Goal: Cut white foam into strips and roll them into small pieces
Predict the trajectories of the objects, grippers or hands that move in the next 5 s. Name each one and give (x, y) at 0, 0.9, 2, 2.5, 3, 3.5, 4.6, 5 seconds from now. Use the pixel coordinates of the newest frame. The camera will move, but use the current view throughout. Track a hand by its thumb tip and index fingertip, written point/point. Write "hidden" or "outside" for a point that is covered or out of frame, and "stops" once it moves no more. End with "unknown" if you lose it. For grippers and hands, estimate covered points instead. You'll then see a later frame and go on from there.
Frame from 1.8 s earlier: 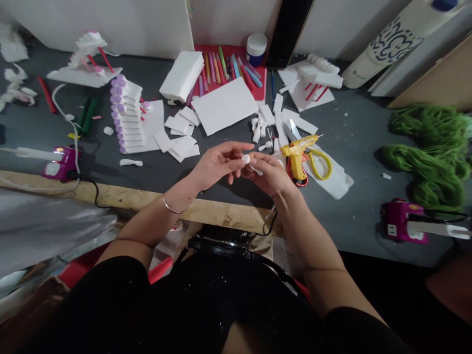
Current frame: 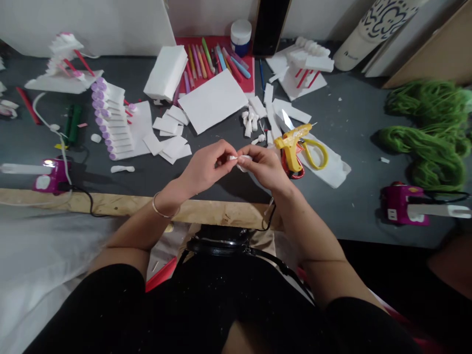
small rolled white piece: (236, 158) (245, 155) (237, 148) (238, 149) (240, 151) (241, 149) (247, 144) (246, 144)
left hand: (236, 160)/(232, 162) (240, 114)/(251, 116) (249, 156)/(243, 143) (245, 155)/(240, 147) (236, 130)/(239, 146) (247, 139)/(238, 150) (254, 154)/(252, 141) (248, 151)/(254, 139)
right hand: (236, 158)/(234, 161) (231, 156)/(233, 158) (239, 148)/(235, 153) (240, 149)/(236, 155) (241, 151)/(240, 158) (241, 148)/(240, 155) (247, 145)/(242, 151) (246, 144)/(243, 154)

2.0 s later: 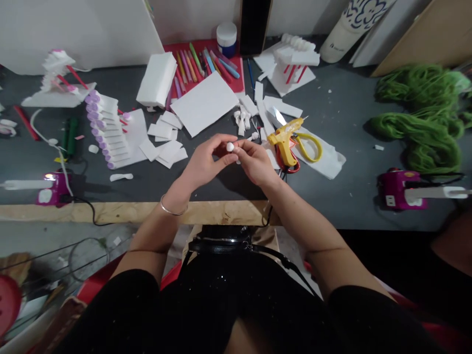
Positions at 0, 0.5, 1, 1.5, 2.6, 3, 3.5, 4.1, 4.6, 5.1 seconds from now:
small rolled white piece: (230, 148) (231, 149) (234, 151) (234, 148) (239, 143) stops
left hand: (242, 155)/(236, 142) (239, 154)/(233, 147) (228, 130)/(233, 145) (240, 138)/(232, 149) (247, 152)/(245, 140) (241, 150)/(246, 138) (238, 149)/(240, 145) (238, 147)/(238, 147) (238, 147)/(236, 152) (238, 147)/(238, 148)
right hand: (232, 148)/(230, 153) (232, 149)/(231, 155) (234, 150)/(235, 157) (234, 147)/(234, 155) (239, 144)/(236, 151) (238, 143)/(237, 153) (235, 147)/(235, 135) (237, 147)/(236, 143) (236, 149)/(233, 149) (237, 147)/(235, 146)

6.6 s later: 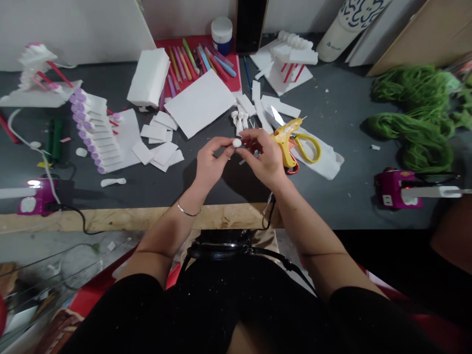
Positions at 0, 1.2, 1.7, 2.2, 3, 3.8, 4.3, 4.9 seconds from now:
small rolled white piece: (237, 144) (227, 143) (221, 132) (221, 135) (224, 136) (228, 134) (232, 128) (227, 131)
left hand: (235, 145)/(235, 144) (227, 145)/(224, 142) (218, 136)/(219, 134) (220, 138)/(220, 131) (223, 135)/(222, 125) (220, 136)/(228, 125) (234, 143)/(240, 136) (231, 134)/(224, 131)
right hand: (236, 150)/(236, 137) (241, 139)/(238, 139) (245, 144)/(239, 142) (229, 158)/(221, 161) (227, 162)/(219, 165) (228, 161)/(219, 162) (228, 155)/(226, 158) (276, 125)/(268, 133)

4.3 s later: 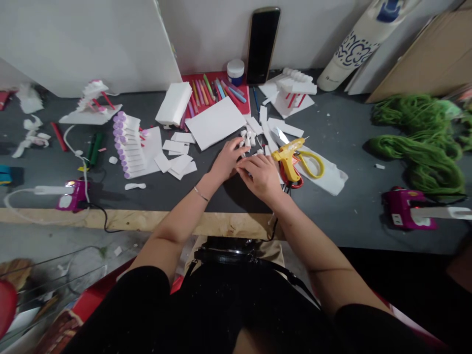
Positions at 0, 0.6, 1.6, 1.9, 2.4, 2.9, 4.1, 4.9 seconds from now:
small rolled white piece: (243, 144) (238, 146) (232, 146) stops
soft white folded sheet: hidden hidden hidden (177, 96) (164, 83) (171, 68) (237, 162) (242, 156)
left hand: (244, 157)/(249, 150) (242, 148)/(235, 146) (207, 116)/(202, 122) (177, 110)/(170, 109) (148, 86)/(151, 86) (139, 72)/(144, 77) (237, 155)/(228, 155) (226, 144)/(231, 148)
right hand: (238, 167)/(235, 169) (281, 142)/(275, 149) (271, 146)/(267, 151) (269, 146)/(266, 152) (268, 146)/(264, 152) (266, 147)/(262, 153) (262, 148)/(253, 160) (264, 142)/(263, 155)

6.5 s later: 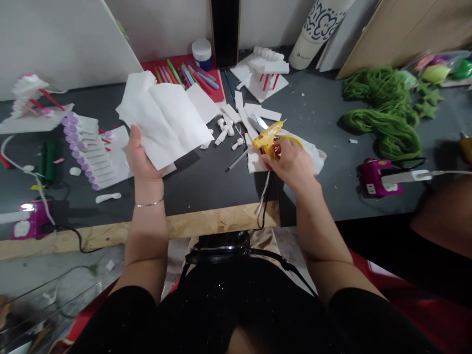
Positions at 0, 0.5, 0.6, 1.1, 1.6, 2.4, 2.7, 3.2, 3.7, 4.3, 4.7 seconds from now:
soft white folded sheet: (166, 120) (164, 120) (163, 120) (180, 127) (196, 130) (180, 99) (197, 144) (207, 165) stops
red and yellow scissors: (274, 137) (274, 137) (273, 137) (273, 141) (279, 139) (218, 178) (221, 186) (228, 200) (228, 198) (229, 196) (234, 197)
yellow hot glue gun: (266, 140) (266, 140) (263, 140) (244, 146) stops
left hand: (138, 123)/(151, 112) (139, 123)/(149, 107) (139, 123)/(149, 107) (152, 125)/(168, 118) (180, 129)/(191, 124) (154, 105)/(164, 88) (178, 146)/(189, 140) (191, 170)/(200, 165) (195, 174)/(205, 169) (195, 173)/(205, 169) (200, 172)/(202, 166)
right hand: (265, 157)/(271, 151) (266, 153)/(273, 150) (264, 153)/(269, 150) (271, 149)/(271, 148) (287, 154)/(290, 147) (237, 180)/(226, 183) (234, 185)/(226, 193) (240, 201)/(239, 214) unknown

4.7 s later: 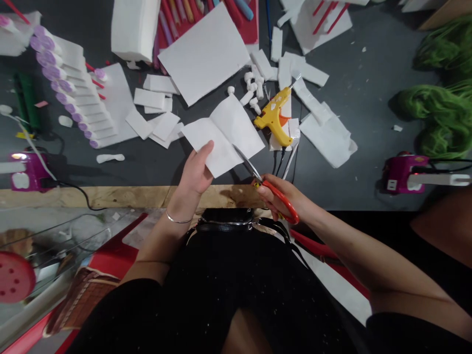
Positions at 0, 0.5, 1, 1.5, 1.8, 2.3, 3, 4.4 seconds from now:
soft white folded sheet: (223, 135) (226, 140) (224, 141) (226, 142) (226, 143) (228, 146) (228, 148) (232, 156)
red and yellow scissors: (259, 179) (257, 175) (255, 173) (255, 175) (254, 175) (251, 173) (250, 171) (246, 171)
left hand: (213, 141)/(215, 134) (225, 154)/(221, 143) (226, 159)/(221, 147) (226, 160)/(220, 149) (226, 160)/(221, 147) (229, 163)/(224, 148) (228, 165)/(223, 150) (218, 154)/(219, 154)
right hand: (247, 192)/(253, 190) (254, 182)/(257, 192) (252, 181)/(257, 193) (252, 180)/(257, 192) (247, 182)/(254, 190) (244, 180)/(254, 188) (239, 181)/(253, 186) (241, 175)/(248, 187)

